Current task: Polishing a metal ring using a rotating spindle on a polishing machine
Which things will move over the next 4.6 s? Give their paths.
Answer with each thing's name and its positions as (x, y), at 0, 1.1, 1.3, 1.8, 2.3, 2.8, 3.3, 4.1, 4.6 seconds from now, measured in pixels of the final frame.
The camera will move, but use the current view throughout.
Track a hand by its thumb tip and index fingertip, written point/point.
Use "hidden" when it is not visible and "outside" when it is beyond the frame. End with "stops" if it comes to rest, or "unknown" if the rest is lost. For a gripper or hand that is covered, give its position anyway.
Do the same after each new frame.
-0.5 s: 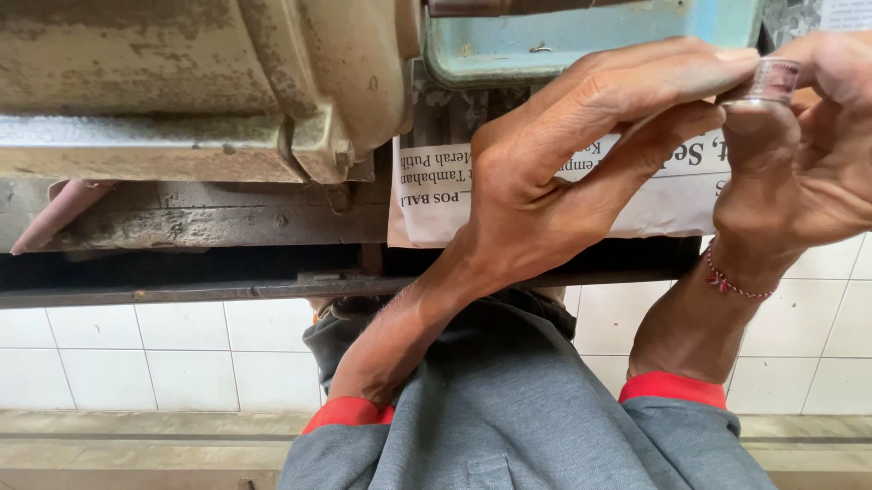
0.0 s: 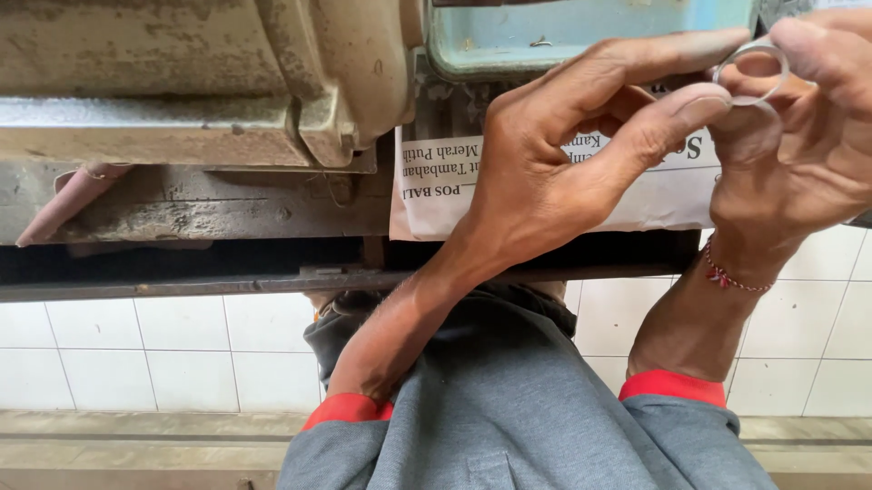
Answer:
silver metal ring: (752, 72) (765, 35) (778, 9) outside outside outside outside outside outside
left hand: (707, 115)/(719, 39) (699, 88)/(725, 45) (687, 80)/(705, 25) (679, 74)/(694, 26) (676, 76)/(686, 25) (674, 74)/(684, 21) (669, 75)/(686, 22) (668, 75)/(683, 29) (665, 77)/(683, 30)
right hand: (726, 82)/(788, 41) (751, 55)/(794, 22) (765, 31)/outside outside/(723, 42) outside/(704, 25) outside/(752, 33) outside/(726, 8) outside/(678, 50) (677, 20)/(596, 61)

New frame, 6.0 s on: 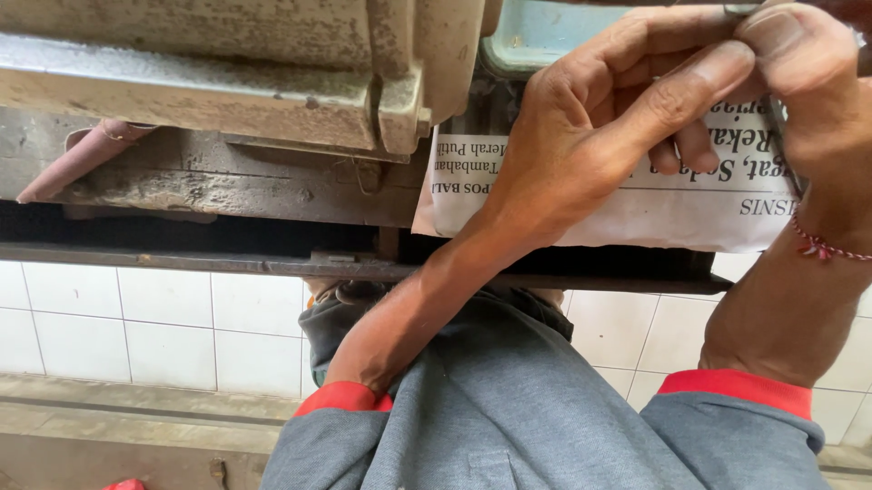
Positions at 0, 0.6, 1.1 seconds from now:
right hand: (743, 8)/(592, 60) (759, 18)/(735, 105) (771, 1)/(747, 50)

